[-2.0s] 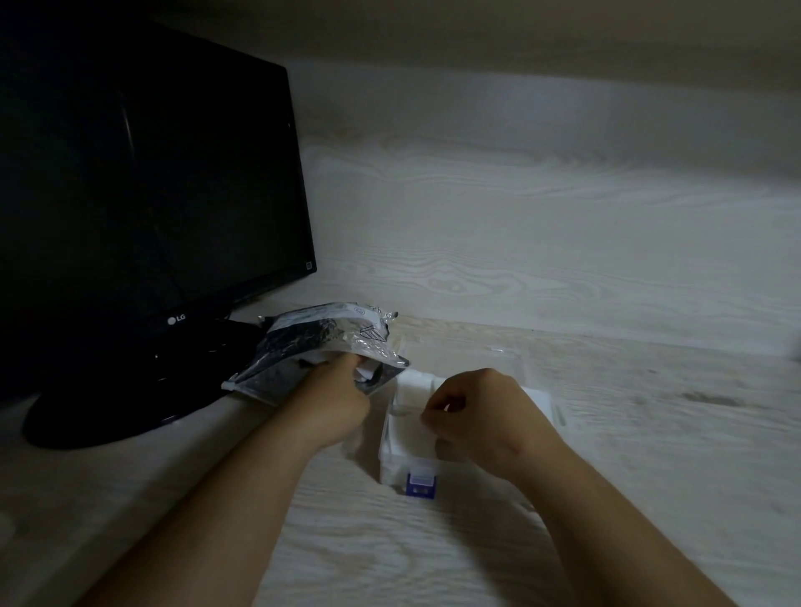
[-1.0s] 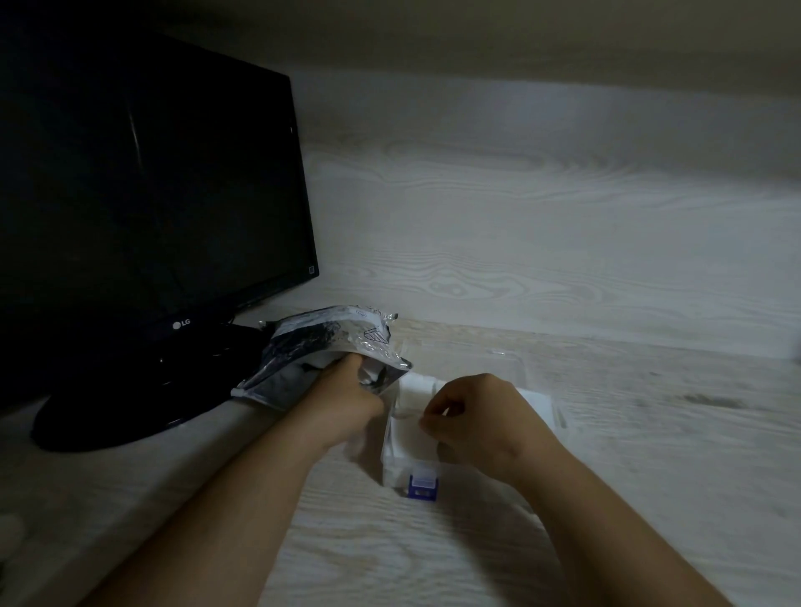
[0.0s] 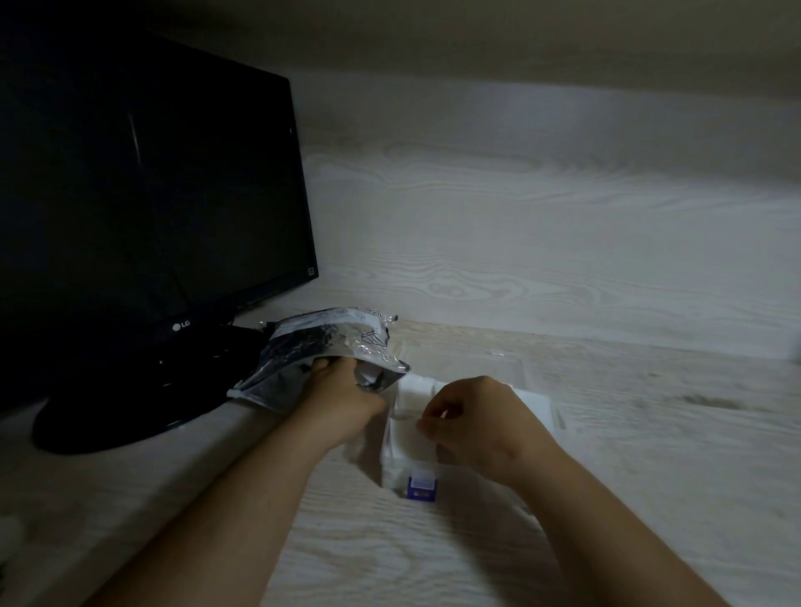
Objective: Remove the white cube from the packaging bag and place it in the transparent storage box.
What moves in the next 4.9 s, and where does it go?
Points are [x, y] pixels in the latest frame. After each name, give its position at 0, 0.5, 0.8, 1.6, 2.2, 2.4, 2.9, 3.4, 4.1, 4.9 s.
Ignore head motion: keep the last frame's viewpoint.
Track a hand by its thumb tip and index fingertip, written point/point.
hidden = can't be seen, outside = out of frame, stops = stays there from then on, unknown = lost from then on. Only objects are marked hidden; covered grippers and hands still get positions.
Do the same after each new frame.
white square cotton pads: hidden hidden hidden hidden hidden hidden hidden [366, 379] [386, 384] [389, 400]
left hand: [387, 401]/[367, 357] [383, 398]/[373, 360] [372, 398]/[376, 364] [366, 406]/[374, 373] [355, 371]/[356, 376] [355, 362]/[357, 381] [358, 368]/[361, 368] [354, 372]/[353, 366] [355, 386]/[347, 368] [368, 392]/[380, 384]
right hand: [427, 419]/[424, 425] [423, 418]/[423, 425] [424, 420]/[423, 426] [424, 420]/[423, 428] [423, 419]/[422, 427] [423, 419]/[422, 428] [395, 397]/[378, 374] [401, 400]/[388, 374] [431, 371]/[425, 385] [417, 395]/[405, 391]

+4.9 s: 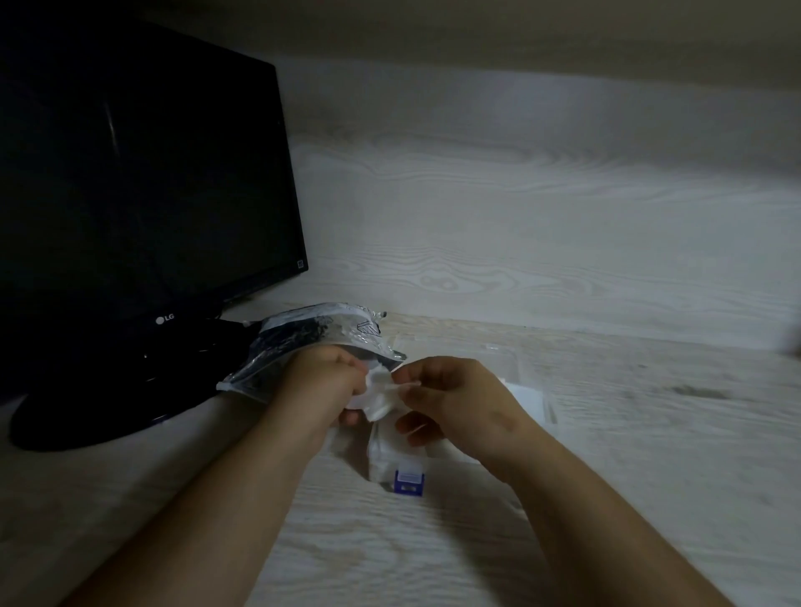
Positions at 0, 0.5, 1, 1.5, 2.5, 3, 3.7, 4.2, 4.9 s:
white square cotton pads: [378, 393] [399, 378] [422, 376] [406, 405] [402, 434] stops
left hand: [357, 385]/[369, 377] [384, 373]/[385, 359] [394, 374]/[396, 354] [391, 394]/[380, 382] [395, 435]/[396, 426] [350, 369]/[359, 362] [341, 368]/[347, 364] [347, 374]/[351, 372] [359, 394]/[371, 367]
right hand: [405, 387]/[393, 383] [469, 351]/[472, 334] [428, 364]/[441, 359] [421, 405]/[434, 390] [414, 443]/[401, 428] [423, 410]/[415, 407] [425, 407]/[420, 409] [425, 395]/[424, 399] [424, 394]/[423, 399]

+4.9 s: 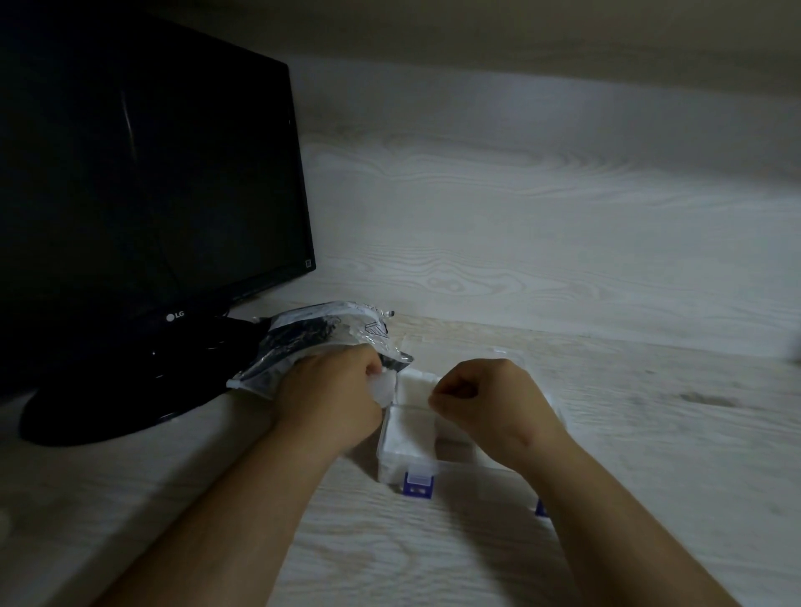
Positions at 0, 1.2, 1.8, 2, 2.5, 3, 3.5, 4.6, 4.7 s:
white square cotton pads: [380, 388] [418, 378] [419, 414] [417, 418] [412, 435] stops
left hand: [369, 394]/[381, 369] [391, 365]/[382, 354] [394, 399]/[398, 389] [392, 400]/[398, 389] [405, 438]/[403, 420] [408, 441]/[406, 421] [409, 424]/[404, 417] [370, 383]/[369, 374] [367, 377]/[368, 375]
right hand: [434, 396]/[433, 401] [445, 391]/[448, 386] [445, 399]/[439, 397] [434, 402]/[435, 396] [428, 439]/[427, 423] [428, 446]/[411, 427] [431, 437]/[408, 427] [434, 403]/[426, 412] [432, 402]/[426, 410]

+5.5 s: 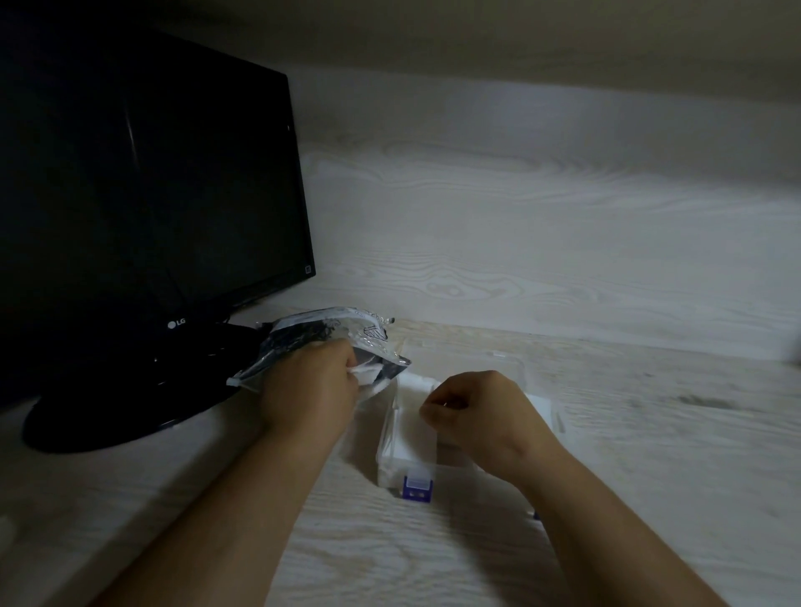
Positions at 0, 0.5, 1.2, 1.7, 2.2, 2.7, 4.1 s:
white square cotton pads: [365, 372] [378, 365] [420, 387] [418, 410] [410, 437] stops
left hand: [346, 362]/[349, 357] [370, 359]/[374, 365] [405, 371]/[393, 360] [403, 377]/[389, 377] [400, 425]/[403, 408] [417, 442]/[409, 422] [413, 438]/[406, 420]
right hand: [427, 404]/[425, 416] [425, 396]/[422, 390] [425, 381]/[448, 382] [447, 411]/[442, 403] [432, 439]/[428, 433] [410, 450]/[414, 431] [409, 448]/[433, 450]

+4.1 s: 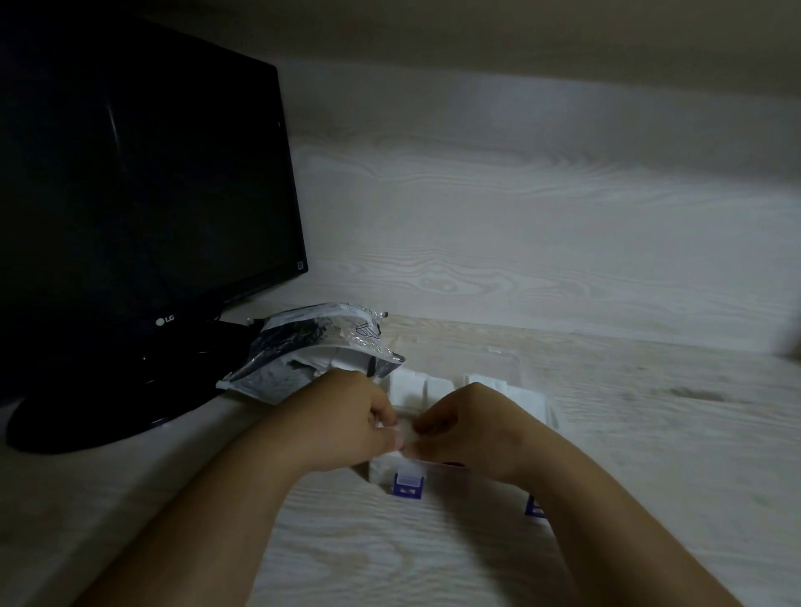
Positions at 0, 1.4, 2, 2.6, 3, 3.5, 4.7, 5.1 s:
white square cotton pads: hidden [368, 368] [395, 395] [408, 404] [405, 427] stops
left hand: [406, 433]/[399, 415] [357, 354]/[359, 353] [381, 380]/[371, 374] [394, 393]/[394, 383] [402, 410]/[398, 402] [394, 428]/[393, 415] [406, 440]/[398, 419] [366, 383]/[378, 385]
right hand: [403, 443]/[427, 445] [429, 393]/[427, 398] [422, 384]/[428, 386] [422, 411]/[426, 400] [415, 430]/[418, 419] [410, 436]/[414, 426] [407, 448]/[405, 423] [424, 403]/[422, 412]

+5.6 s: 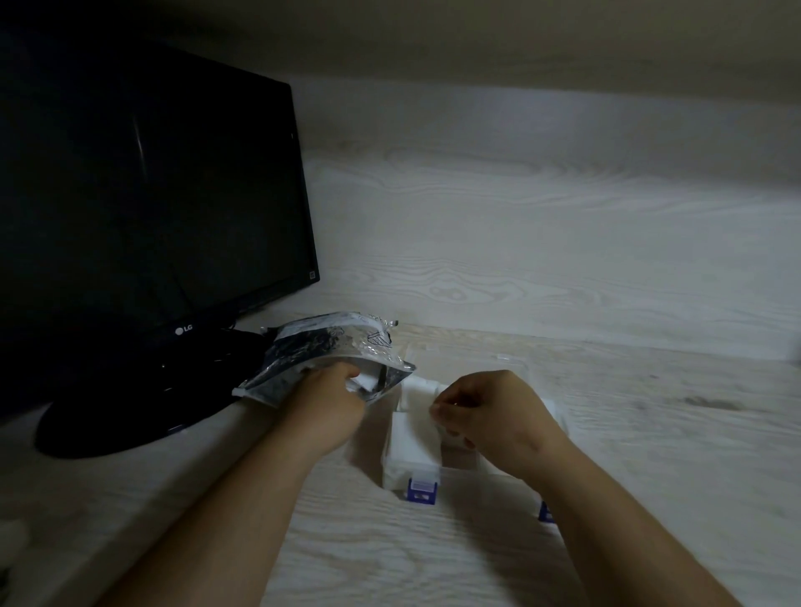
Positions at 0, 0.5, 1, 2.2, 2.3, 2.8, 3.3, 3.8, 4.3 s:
white square cotton pads: hidden hidden hidden [361, 378] [365, 377] [359, 377] [406, 391] [425, 386] [423, 407]
left hand: [353, 398]/[357, 366] [354, 402]/[360, 363] [356, 399]/[360, 368] [357, 390]/[361, 363] [351, 385]/[354, 363] [348, 382]/[345, 375] [384, 379]/[392, 340] [403, 378]/[397, 348] [408, 388]/[398, 380]
right hand: [435, 405]/[434, 418] [430, 407]/[433, 418] [431, 408]/[433, 420] [431, 407]/[433, 419] [432, 408]/[434, 419] [432, 407]/[432, 419] [443, 371]/[452, 371] [442, 388]/[455, 385] [435, 401]/[445, 402]

